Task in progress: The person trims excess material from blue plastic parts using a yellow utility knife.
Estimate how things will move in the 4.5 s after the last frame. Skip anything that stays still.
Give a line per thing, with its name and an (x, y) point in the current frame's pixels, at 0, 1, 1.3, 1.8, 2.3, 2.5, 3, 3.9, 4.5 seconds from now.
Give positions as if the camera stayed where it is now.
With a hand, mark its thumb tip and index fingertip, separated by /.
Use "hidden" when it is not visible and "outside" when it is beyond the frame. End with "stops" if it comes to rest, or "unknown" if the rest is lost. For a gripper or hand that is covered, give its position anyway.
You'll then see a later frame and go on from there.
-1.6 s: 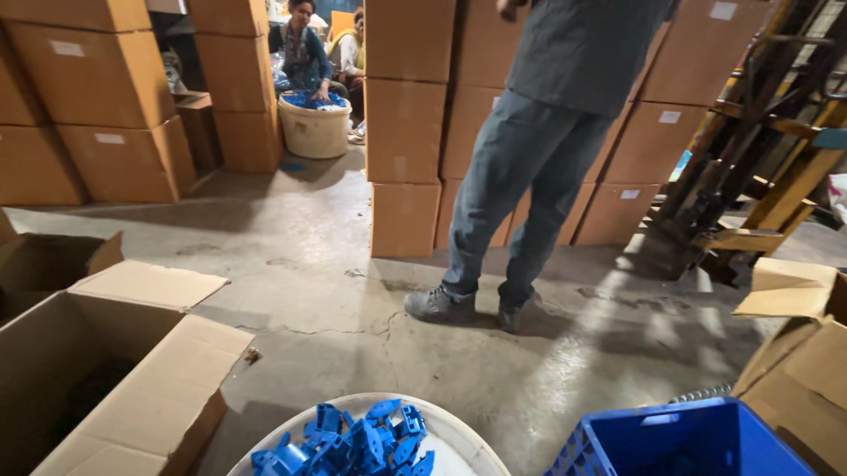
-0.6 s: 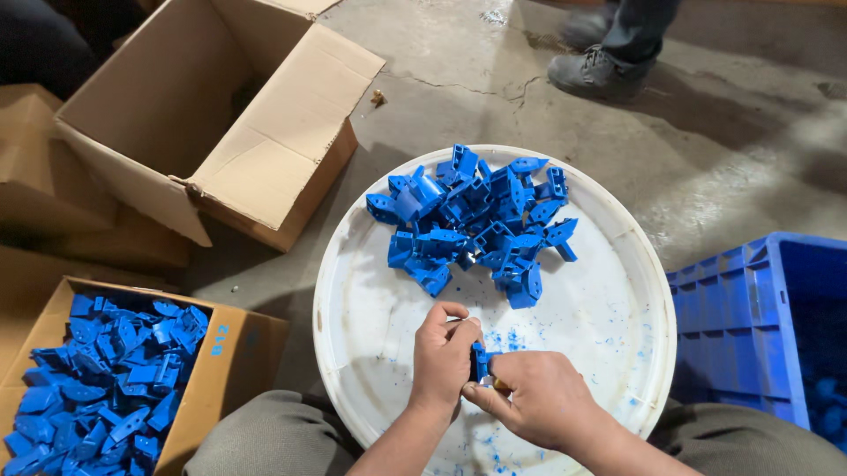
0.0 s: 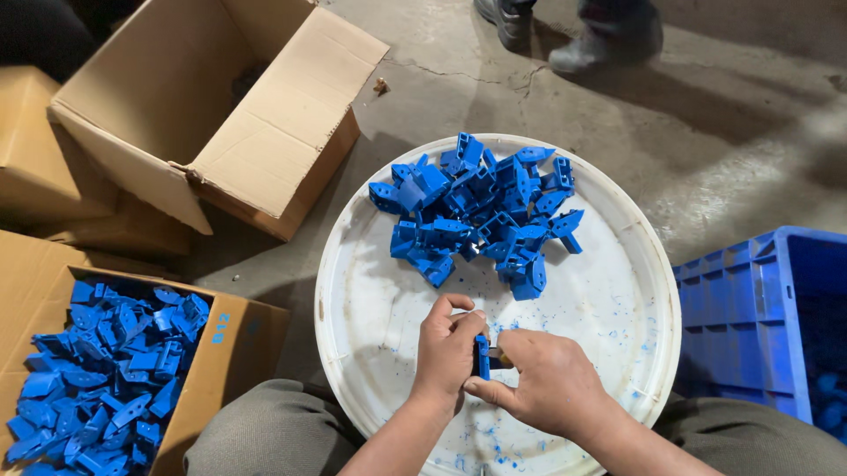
yellow utility knife: (507, 354) (513, 355) (514, 357) (509, 361) (514, 369) (505, 363) (524, 334) (511, 337) (516, 338)
left hand: (480, 315)/(475, 309) (474, 309)/(468, 305) (475, 311)/(468, 305) (475, 311)/(466, 304) (471, 309)/(463, 304) (467, 307)/(461, 303) (462, 305)/(472, 332) (465, 305)/(473, 336) (473, 306)/(487, 330)
right hand: (471, 389)/(502, 362) (468, 384)/(506, 363) (469, 385)/(508, 361) (466, 386)/(505, 367) (466, 388)/(515, 381) (473, 377)/(511, 372) (482, 365)/(514, 337) (471, 387)/(512, 339) (475, 383)/(517, 340)

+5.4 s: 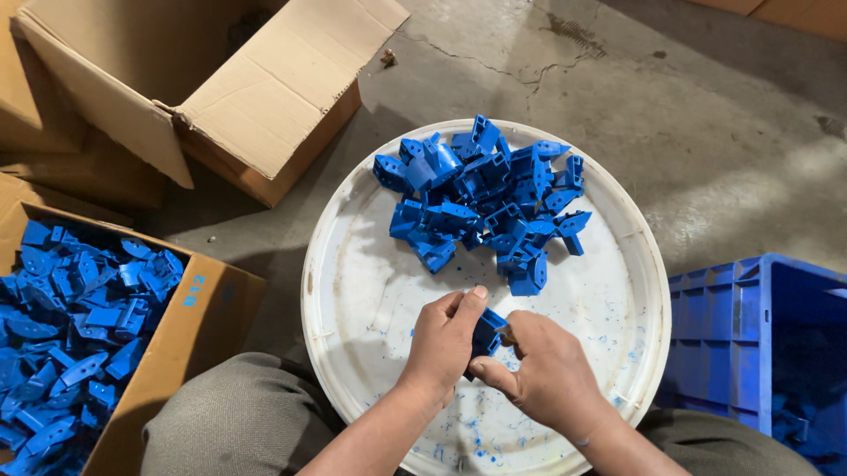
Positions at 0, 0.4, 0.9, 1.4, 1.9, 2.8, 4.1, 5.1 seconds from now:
blue plastic part: (486, 335) (493, 328) (481, 309) (486, 310) (472, 327) (477, 335) stops
yellow utility knife: (510, 337) (511, 346) (513, 327) (516, 334) (513, 333) (507, 331) (516, 353) (518, 357)
left hand: (480, 290)/(483, 325) (484, 290)/(473, 328) (481, 310)/(476, 313) (484, 319)/(477, 318) (473, 287)/(473, 307) (481, 289)/(478, 316) (475, 285)/(475, 313) (473, 285)/(472, 316)
right hand: (471, 369)/(511, 343) (477, 356)/(512, 355) (478, 342)/(512, 339) (478, 343)/(514, 346) (498, 343)/(503, 348) (470, 378)/(504, 330) (464, 378)/(499, 354) (462, 377)/(511, 364)

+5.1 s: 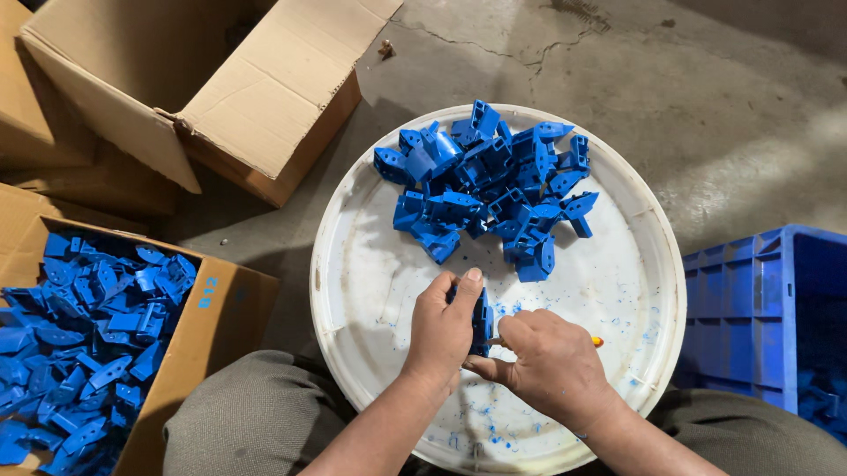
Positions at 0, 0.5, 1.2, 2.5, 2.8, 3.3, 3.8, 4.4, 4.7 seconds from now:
blue plastic part: (479, 323) (468, 309) (470, 307) (467, 307) (470, 309) (477, 315) (478, 316) (477, 319) (476, 310)
yellow utility knife: (523, 342) (509, 325) (508, 336) hidden (513, 328) (530, 325) (528, 326) (512, 337) (504, 364)
left hand: (476, 272)/(476, 303) (437, 268)/(452, 288) (434, 267)/(457, 288) (458, 264)/(460, 285) (456, 262)/(458, 286) (467, 266)/(469, 288) (467, 266)/(469, 290) (471, 272)/(470, 291) (469, 264)/(468, 286)
right hand: (468, 364)/(516, 349) (475, 339)/(511, 339) (477, 336)/(509, 347) (487, 342)/(491, 368) (483, 348)/(500, 329) (477, 353)/(506, 323) (475, 354)/(509, 328) (472, 356)/(502, 337) (470, 374)/(501, 367)

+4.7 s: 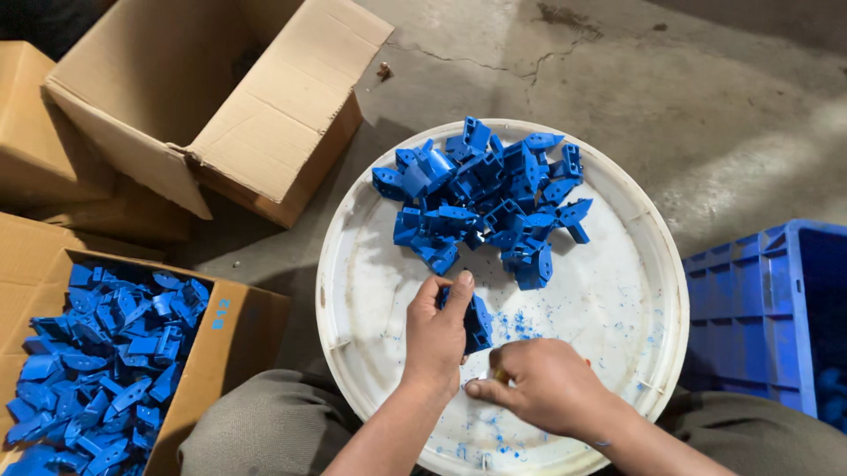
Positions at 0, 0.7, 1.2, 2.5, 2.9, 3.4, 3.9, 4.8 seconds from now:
blue plastic part: (475, 323) (473, 320) (472, 322) (476, 328) (479, 320) (484, 342) stops
yellow utility knife: (506, 376) (528, 352) (522, 337) (514, 361) (512, 333) (515, 331) (510, 334) (507, 337)
left hand: (466, 277)/(467, 299) (465, 284)/(464, 292) (451, 277)/(458, 299) (462, 290)/(462, 303) (460, 290)/(459, 281) (481, 298)/(478, 302) (476, 303)/(472, 309) (475, 303)/(466, 312)
right hand: (472, 387)/(502, 379) (502, 346)/(488, 337) (482, 363)/(501, 331) (474, 377)/(512, 374) (486, 346)/(506, 356) (489, 344)/(509, 349) (475, 397)/(509, 347) (472, 386)/(511, 350)

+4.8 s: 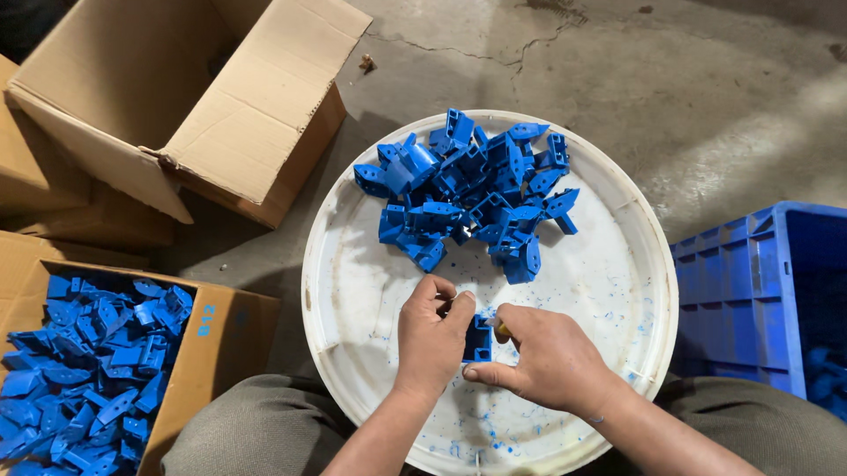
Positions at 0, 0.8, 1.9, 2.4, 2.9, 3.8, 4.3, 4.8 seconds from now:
blue plastic part: (476, 338) (473, 329) (479, 333) (480, 337) (482, 338) (483, 328) (481, 324) (472, 312)
left hand: (469, 295)/(460, 305) (462, 289)/(459, 293) (454, 289)/(474, 313) (459, 293)/(471, 314) (464, 290)/(479, 316) (458, 286)/(470, 322) (462, 287)/(467, 320) (469, 317)/(467, 311)
right hand: (469, 378)/(507, 341) (476, 356)/(512, 355) (475, 352)/(511, 326) (476, 352)/(509, 341) (477, 355)/(518, 337) (476, 352)/(520, 326) (475, 354)/(511, 345) (473, 347)/(507, 333)

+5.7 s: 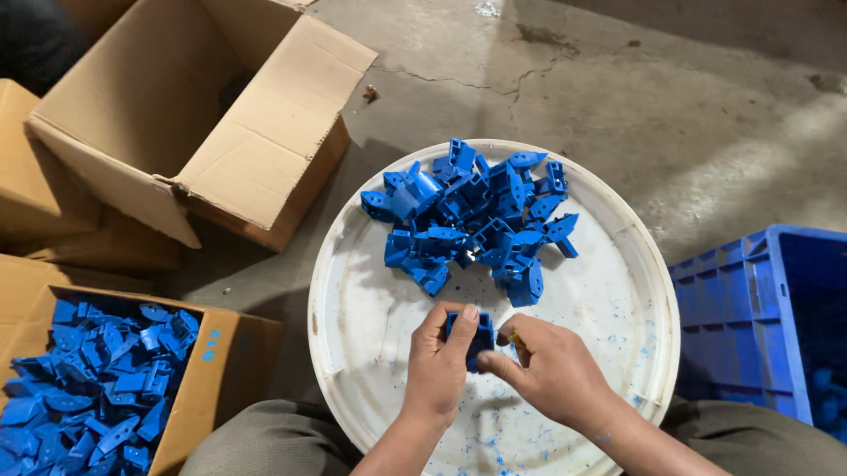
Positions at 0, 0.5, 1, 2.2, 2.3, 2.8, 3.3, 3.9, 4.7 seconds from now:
blue plastic part: (476, 338) (480, 351) (481, 358) (479, 354) (479, 353) (478, 351) (477, 351) (472, 338) (469, 335)
yellow utility knife: (517, 341) (508, 335) (504, 342) (507, 351) (507, 350) (515, 348) (518, 355) (513, 368) (510, 348)
left hand: (470, 312)/(476, 324) (475, 313)/(475, 332) (476, 313)/(479, 330) (475, 313)/(476, 335) (474, 313)/(475, 335) (472, 311)/(475, 329) (469, 308)/(473, 328) (455, 299)/(463, 319) (437, 314)/(449, 312)
right hand: (481, 362)/(508, 347) (475, 391)/(504, 339) (473, 401)/(505, 339) (470, 397)/(512, 358) (470, 396)/(509, 360) (471, 394)/(512, 353) (469, 391)/(504, 357) (470, 383)/(514, 377) (478, 361)/(510, 359)

